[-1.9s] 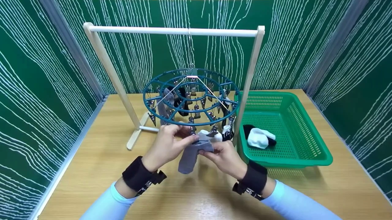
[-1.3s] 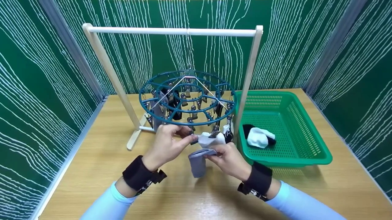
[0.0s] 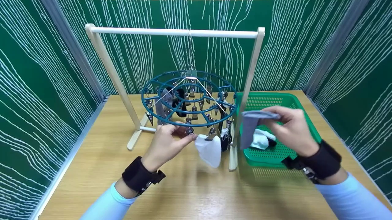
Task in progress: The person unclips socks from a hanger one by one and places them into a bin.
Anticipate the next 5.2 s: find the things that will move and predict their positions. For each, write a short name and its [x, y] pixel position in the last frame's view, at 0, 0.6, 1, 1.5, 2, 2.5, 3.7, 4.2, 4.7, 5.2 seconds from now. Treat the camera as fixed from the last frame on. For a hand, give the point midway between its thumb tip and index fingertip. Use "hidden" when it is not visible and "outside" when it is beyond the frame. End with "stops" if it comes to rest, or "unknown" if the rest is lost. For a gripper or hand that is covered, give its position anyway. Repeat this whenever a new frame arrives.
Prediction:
gray sock: [249, 126] [264, 108] [269, 110] [261, 114] [252, 127] [252, 128] hidden hidden hidden hidden
left hand: [202, 134] [203, 134] [202, 134] [202, 134] [203, 134] [202, 133] [196, 133] [191, 133] [186, 119] [180, 118]
right hand: [268, 115] [283, 97] [284, 101] [275, 115] [267, 125] [268, 129] [243, 113] [235, 113] [235, 113] [230, 116]

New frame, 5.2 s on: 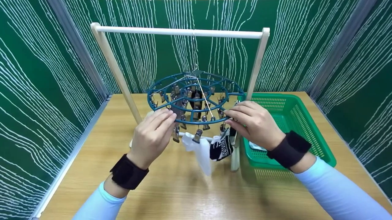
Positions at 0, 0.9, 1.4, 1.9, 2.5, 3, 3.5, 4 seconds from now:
left hand: [183, 118] [204, 132] [206, 133] stops
right hand: [233, 116] [230, 118] [230, 118] [231, 120] [223, 144] [213, 150] stops

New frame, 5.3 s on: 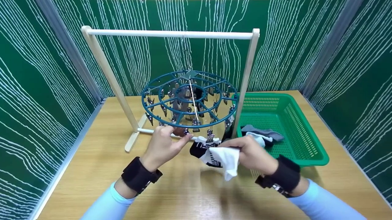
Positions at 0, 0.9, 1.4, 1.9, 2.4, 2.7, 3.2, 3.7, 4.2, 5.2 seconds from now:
white sock: [228, 160] [269, 119] [274, 116] [265, 126] [255, 131] [254, 133] [261, 132] stops
left hand: [198, 134] [199, 135] [198, 134] [199, 135] [198, 135] [197, 134] [195, 133] [194, 133] [193, 132] [177, 118]
right hand: [227, 150] [275, 110] [282, 106] [276, 117] [265, 126] [264, 128] [264, 124] [259, 111] [242, 114] [234, 111]

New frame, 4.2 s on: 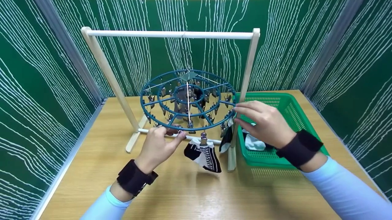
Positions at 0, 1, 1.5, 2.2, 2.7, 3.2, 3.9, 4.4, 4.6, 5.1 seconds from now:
black and white sneaker-pattern sock: [204, 156] [204, 156] [204, 156] [204, 156] [204, 156] [204, 156] [204, 156] [204, 156] [193, 151] [195, 152]
left hand: [193, 132] [177, 119] [172, 117] [178, 126] [196, 130] [199, 137] [198, 137] stops
right hand: [242, 114] [234, 111] [231, 110] [231, 110] [231, 111] [233, 114] [229, 140] [213, 152] [208, 152] [209, 154]

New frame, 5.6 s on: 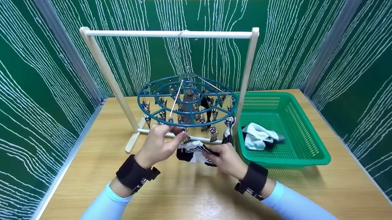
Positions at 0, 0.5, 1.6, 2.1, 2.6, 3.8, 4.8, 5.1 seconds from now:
black and white sneaker-pattern sock: [196, 153] [207, 156] [260, 120] [273, 103] [259, 102] [251, 127] [251, 126] hidden
right hand: [212, 155] [221, 150] [275, 111] [284, 93] [279, 96] [270, 129] [252, 110] [239, 116]

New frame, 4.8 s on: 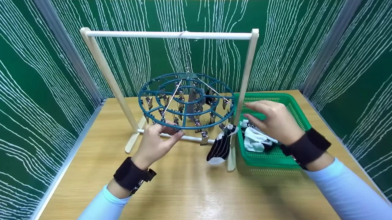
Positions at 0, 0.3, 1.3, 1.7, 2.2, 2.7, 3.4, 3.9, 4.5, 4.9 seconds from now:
left hand: [190, 130] [190, 131] [183, 131] [189, 121] [190, 119] [177, 117] [172, 115] [200, 136] [213, 134] [213, 135]
right hand: [252, 110] [239, 116] [230, 113] [229, 112] [227, 113] [233, 107] [231, 109] [230, 110] [231, 112] [231, 113]

